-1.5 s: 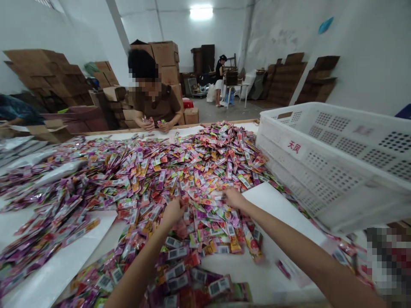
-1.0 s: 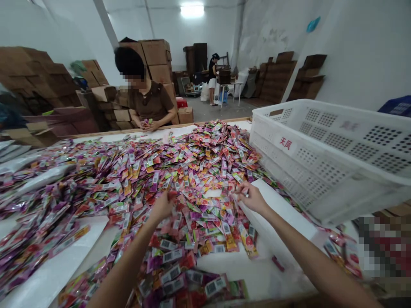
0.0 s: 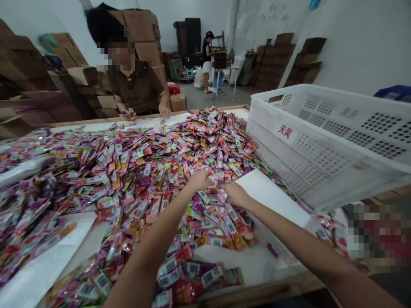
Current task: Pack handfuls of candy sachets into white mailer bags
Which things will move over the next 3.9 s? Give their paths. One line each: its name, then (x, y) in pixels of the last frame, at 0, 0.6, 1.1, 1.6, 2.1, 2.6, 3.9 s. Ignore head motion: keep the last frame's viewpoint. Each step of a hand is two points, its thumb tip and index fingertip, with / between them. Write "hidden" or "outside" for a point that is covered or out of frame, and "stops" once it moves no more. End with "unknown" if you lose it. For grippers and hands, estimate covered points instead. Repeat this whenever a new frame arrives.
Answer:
handful of pink and purple candy sachets: (222, 190) (221, 182) (217, 178) (215, 183) (247, 216) (251, 217) (259, 236)
handful of pink and green candy sachets: (211, 179) (207, 178) (194, 172) (191, 176) (211, 193) (213, 193) (187, 176)
left hand: (212, 185)/(208, 183) (203, 187)/(206, 179) (193, 178)/(194, 173) (192, 184)/(189, 180) (206, 201)/(204, 195) (216, 204)/(211, 201) (198, 185)/(189, 184)
right hand: (227, 201)/(222, 195) (219, 190)/(220, 185) (217, 187)/(217, 178) (213, 190)/(213, 186) (241, 218)/(245, 222) (243, 221)/(244, 218) (256, 243)/(252, 227)

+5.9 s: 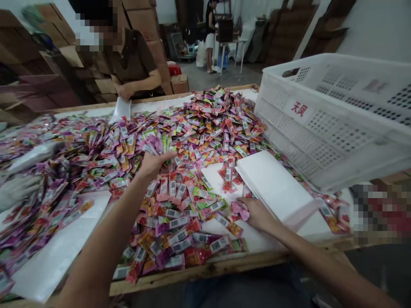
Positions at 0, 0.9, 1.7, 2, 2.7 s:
handful of pink and purple candy sachets: (240, 210) (256, 227) (223, 229) (226, 223) (277, 198)
handful of pink and green candy sachets: (156, 146) hidden (221, 146) (225, 158) (210, 163)
right hand: (245, 213)/(239, 201) (258, 236)/(248, 225) (235, 232)/(227, 222) (240, 230)/(232, 215) (261, 202)/(260, 195)

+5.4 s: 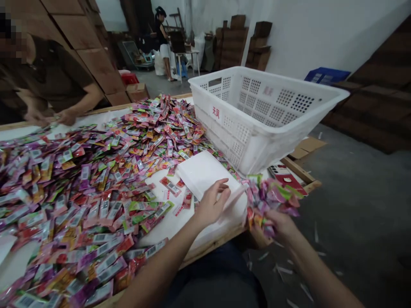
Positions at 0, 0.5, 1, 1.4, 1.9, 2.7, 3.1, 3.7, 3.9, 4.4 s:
white mailer bag: (204, 174) (188, 175) (189, 173) (181, 176) (173, 178) (172, 175) (170, 173) (168, 171) (169, 169) (172, 169)
handful of pink and purple candy sachets: hidden (221, 183) (215, 194) (214, 187) (206, 200) (200, 194) (196, 190) (197, 191) (197, 191) (195, 196)
left hand: (229, 194)/(228, 184) (197, 202)/(201, 199) (200, 191)/(203, 196) (200, 189)/(203, 183) (198, 187)/(200, 192) (197, 191)/(198, 188) (184, 190)/(187, 190) (192, 192)/(192, 190) (188, 192)/(191, 185) (184, 195)/(180, 185)

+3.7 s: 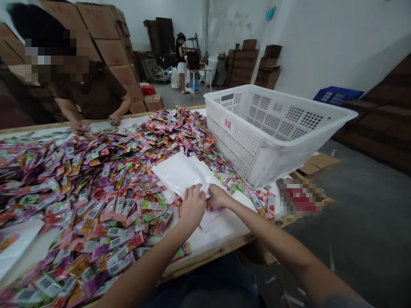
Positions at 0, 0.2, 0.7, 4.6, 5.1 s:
white mailer bag: (180, 175) (181, 173) (183, 174) (202, 196) (192, 196)
left hand: (201, 197)/(202, 195) (197, 196)/(200, 190) (193, 200)/(190, 190) (222, 228)/(223, 230) (202, 233)/(202, 229)
right hand: (206, 203)/(204, 191) (205, 198)/(204, 191) (198, 194)/(200, 184) unknown

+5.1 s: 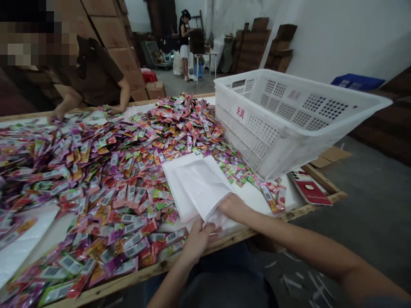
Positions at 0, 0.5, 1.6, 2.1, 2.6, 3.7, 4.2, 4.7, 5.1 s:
white mailer bag: (203, 187) (204, 188) (199, 184) (210, 194) (7, 135) outside stops
stack of white mailer bags: (178, 184) (178, 184) (178, 184) (178, 184) (178, 184) (211, 185) (215, 179) stops
handful of red candy sachets: hidden hidden hidden hidden hidden hidden (139, 201) (140, 195) (152, 202)
handful of red and green candy sachets: hidden hidden hidden hidden hidden hidden (183, 174) (174, 178) (174, 196)
right hand: (219, 207)/(216, 208) (225, 232)/(227, 237) (219, 195)/(218, 197) (217, 186)/(222, 188) (208, 195)/(210, 196) (198, 170)/(197, 167) (179, 177)/(177, 180) (173, 183)/(175, 181) (176, 202)/(174, 196)

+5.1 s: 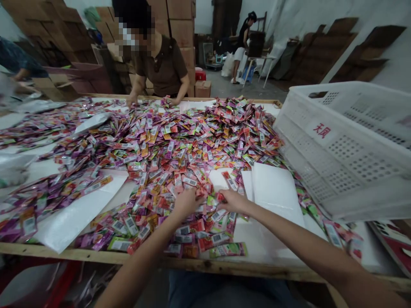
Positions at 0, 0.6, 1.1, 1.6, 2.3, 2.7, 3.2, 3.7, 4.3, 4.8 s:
handful of red candy sachets: (200, 196) (204, 169) (201, 170) (194, 182) (193, 186) (185, 195) (187, 185) (188, 179) (201, 194) (169, 180)
handful of red and green candy sachets: (220, 198) (226, 207) (237, 210) (223, 208) (198, 205) (225, 203) (206, 191) (203, 180) (206, 181) (231, 169)
left hand: (202, 195)/(196, 195) (200, 177)/(201, 169) (202, 174)/(197, 172) (194, 187)/(193, 183) (192, 192)/(190, 187) (183, 201)/(186, 198) (183, 189)/(186, 184) (183, 184)/(185, 181) (201, 200)/(199, 194) (180, 185)/(180, 182)
right hand: (221, 204)/(219, 197) (226, 211)/(220, 204) (243, 217)/(233, 214) (227, 216)/(221, 216) (201, 211)/(198, 203) (229, 213)/(222, 203) (213, 198)/(203, 190) (210, 186)/(206, 182) (209, 191)/(209, 188) (223, 181)/(226, 176)

